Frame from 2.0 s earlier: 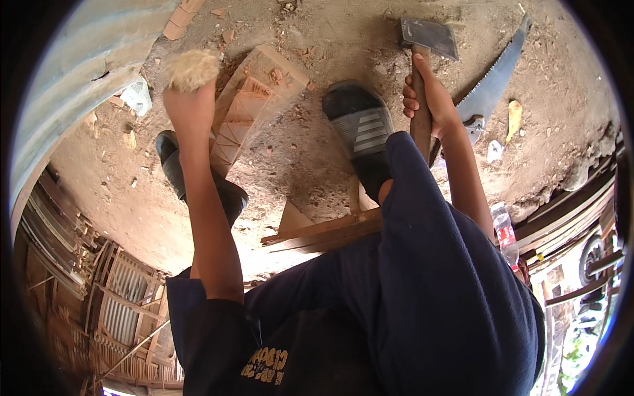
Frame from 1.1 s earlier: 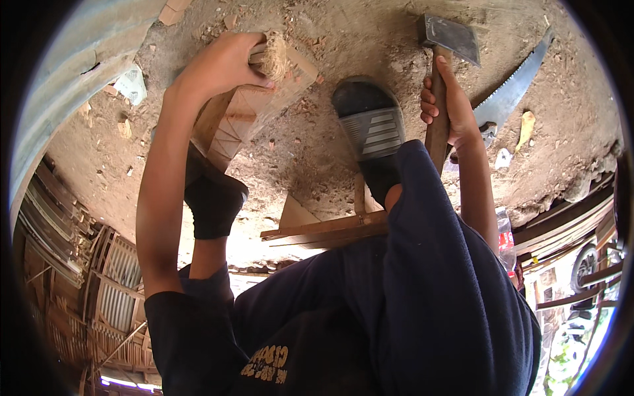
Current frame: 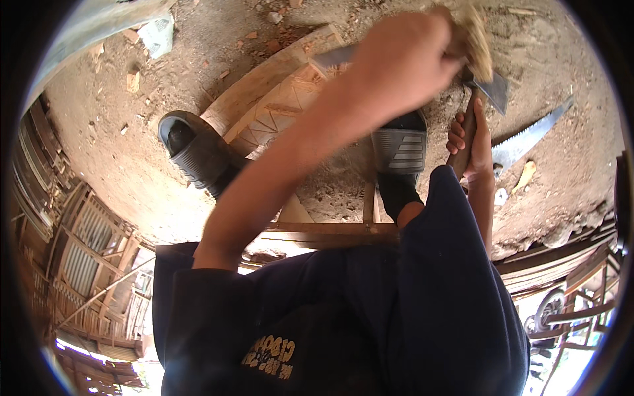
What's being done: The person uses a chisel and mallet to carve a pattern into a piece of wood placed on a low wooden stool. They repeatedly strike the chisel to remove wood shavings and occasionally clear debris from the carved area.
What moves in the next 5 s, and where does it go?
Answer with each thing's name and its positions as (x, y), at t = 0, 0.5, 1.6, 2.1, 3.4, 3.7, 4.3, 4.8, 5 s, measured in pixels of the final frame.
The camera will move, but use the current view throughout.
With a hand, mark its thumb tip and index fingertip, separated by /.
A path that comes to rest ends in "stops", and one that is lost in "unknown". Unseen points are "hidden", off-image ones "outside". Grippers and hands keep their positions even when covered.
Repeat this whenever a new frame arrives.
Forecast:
chisel with frayed wooden handle: (396, 49) (378, 57) (386, 62) (382, 56) (374, 50) (366, 54) (365, 49) (359, 42) (353, 46)
hatchet with wooden handle: (472, 121) (475, 121) (476, 122) (477, 119) (542, 94) (506, 83) (518, 79) (524, 58) (502, 46)
left hand: (458, 69)/(444, 51) (456, 64)/(445, 48) (468, 71)/(454, 58) (465, 61)/(440, 38) (435, 32)/(426, 28) (423, 31)/(416, 29) (419, 29)/(413, 27) (412, 9)/(403, 11) (403, 5)/(394, 7)
right hand: (479, 102)/(462, 120) (483, 103)/(466, 121) (485, 104)/(468, 122) (485, 103)/(467, 121) (549, 77)/(526, 78) (506, 55)/(489, 73) (523, 52)/(506, 65) (516, 28)/(502, 43) (493, 18)/(491, 42)

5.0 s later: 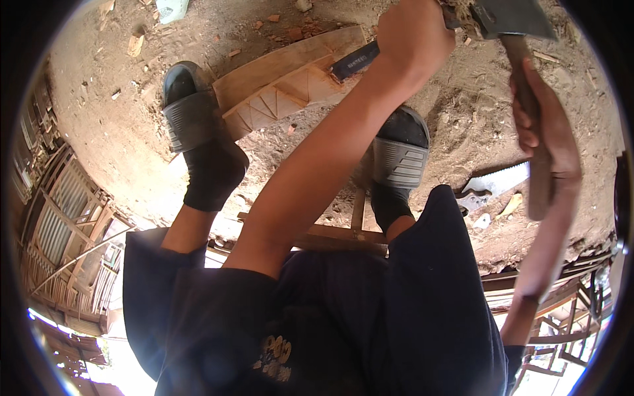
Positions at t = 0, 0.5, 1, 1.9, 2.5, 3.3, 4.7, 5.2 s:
chisel with frayed wooden handle: (374, 50) (379, 54) (382, 57) (398, 82) (390, 78) (381, 76) (371, 79) (368, 80)
hatchet with wooden handle: (526, 89) (535, 48) (536, 75) (546, 136) (523, 153) (514, 151) (501, 143) (516, 143)
left hand: (436, 22)/(426, 21) (439, 25)/(428, 23) (453, 35)/(443, 26) (461, 87)/(455, 78) (456, 77)/(446, 68) (448, 68)/(437, 65) (435, 65)/(427, 59) (431, 65)/(424, 61)
right hand: (525, 62)/(515, 82) (518, 23)/(516, 48) (530, 45)/(518, 66) (555, 112)/(534, 115) (529, 122)/(512, 131) (510, 112)/(497, 127) (505, 104)/(496, 125) (515, 105)/(507, 122)

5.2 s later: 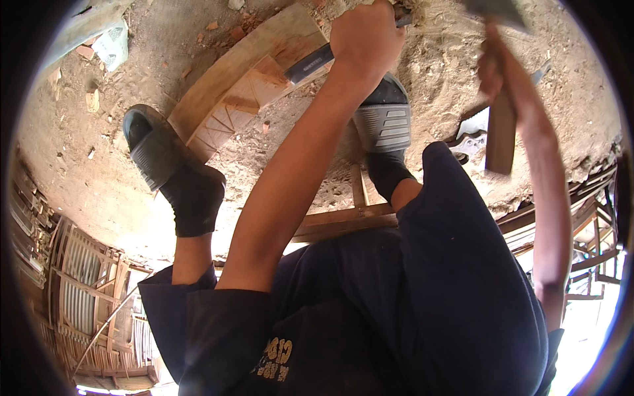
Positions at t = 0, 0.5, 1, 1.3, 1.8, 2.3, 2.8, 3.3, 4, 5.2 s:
chisel with frayed wooden handle: (328, 53) (333, 53) (324, 58) (317, 63) (205, 105) (235, 97) (265, 66) (273, 77) (343, 65) (387, 22)
hatchet with wooden handle: (498, 74) (531, 56) (532, 66) (493, 94) (511, 79) (474, 84) (446, 69) (445, 70) (459, 77) (585, 109)
wood block with zigzag cuts: (234, 109) (234, 109) (234, 109) (234, 109) (234, 109) (253, 78) (286, 56) (292, 65) (260, 98) (260, 98)
left hand: (387, 19)/(379, 19) (398, 27)/(389, 21) (399, 27)/(378, 20) (390, 31)/(369, 25) (240, 62)/(239, 100) (261, 109)/(231, 93) (290, 83)/(260, 70) (291, 83)/(268, 69) (423, 51)/(396, 27) (471, 24)/(453, 15)
right hand: (486, 35)/(483, 55) (530, 14)/(521, 22) (523, 18)/(514, 33) (476, 61)/(482, 99) (498, 40)/(494, 67) (456, 41)/(456, 64) (436, 41)/(436, 66) (433, 40)/(434, 62) (448, 50)/(444, 67) unknown

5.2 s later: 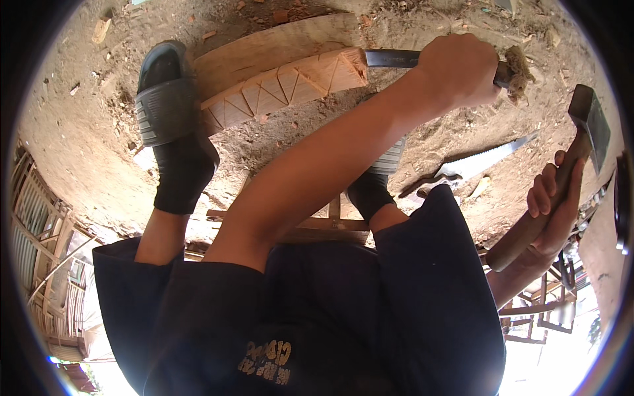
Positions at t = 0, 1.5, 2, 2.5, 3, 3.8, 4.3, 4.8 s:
chisel with frayed wooden handle: (416, 59) (413, 58) (406, 56) (397, 55) (391, 41) (386, 38) (383, 41) (364, 46)
hatchet with wooden handle: (561, 176) (523, 154) (521, 147) (520, 136) (570, 123) (556, 89) (542, 75) (523, 85)
left hand: (487, 86)/(474, 74) (472, 81)/(472, 74) (465, 77)/(462, 66) (459, 72)/(453, 61) (465, 29)/(451, 25) (453, 18)/(442, 12) (443, 18)/(433, 14) (439, 8)/(425, 7)
right hand: (576, 162)/(558, 155) (529, 132)/(515, 140) (522, 127)/(508, 137) (521, 116)/(509, 127) (574, 93)/(563, 93) (547, 56)/(537, 68) (530, 37)/(519, 45) (517, 52)/(508, 61)

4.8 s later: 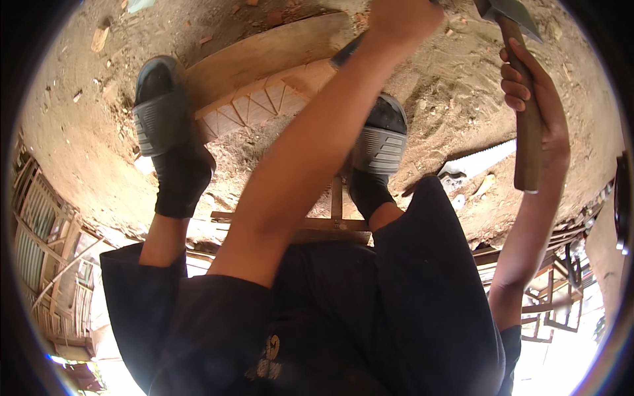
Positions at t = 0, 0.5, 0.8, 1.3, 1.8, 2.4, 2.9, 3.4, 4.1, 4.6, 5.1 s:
chisel with frayed wooden handle: (357, 45) (288, 73) (274, 89) (292, 26) outside (431, 10) (424, 12) (425, 15) (427, 14) (419, 12) (412, 9)
hatchet with wooden handle: (522, 77) (480, 106) (470, 102) (467, 104) (476, 106) (480, 109) (477, 106) (479, 107) (564, 103) (547, 93) (550, 88)
wood block with zigzag cuts: (266, 99) (320, 82) (300, 80) (313, 26) (287, 57) stops
left hand: (430, 1)/(417, 1) (310, 99)/(280, 67) (294, 100)/(274, 81) (322, 43)/(288, 28) outside (489, 21)/(476, 14) (482, 19)/(473, 14) (485, 27)/(476, 21) (480, 24)/(473, 20) (474, 19)/(466, 15) (472, 14)/(464, 10)
right hand: (514, 43)/(506, 53) (480, 79)/(475, 91) (473, 76)/(465, 86) (470, 79)/(459, 86) (478, 87)/(469, 93) (482, 81)/(471, 89) (481, 82)/(469, 89) (480, 83)/(471, 91) (570, 80)/(562, 84) (546, 69)/(537, 75) (546, 61)/(541, 71)

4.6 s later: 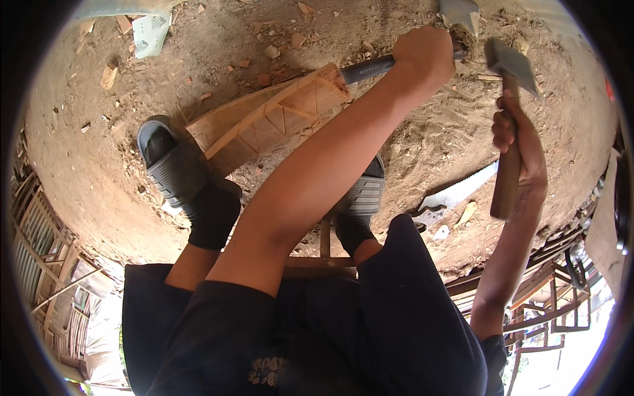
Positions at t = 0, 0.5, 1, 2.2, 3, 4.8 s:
chisel with frayed wooden handle: (390, 62) (383, 61) (380, 70) (265, 107) (325, 72) (312, 12)
hatchet with wooden handle: (509, 119) (510, 114) (521, 134) (422, 150) (422, 154) (418, 160)
wood block with zigzag cuts: (278, 116) (278, 116) (278, 116) (288, 105) (311, 156) (311, 156)
left hand: (440, 61)/(433, 59) (436, 57)/(430, 55) (449, 66)/(440, 64) (288, 130)/(260, 111) (342, 11)/(333, 22) (354, 3)/outside
right hand: (507, 96)/(499, 104) (504, 90)/(502, 100) (509, 137)/(506, 128) (410, 146)/(411, 147) (409, 145)/(411, 151) (405, 146)/(407, 156)

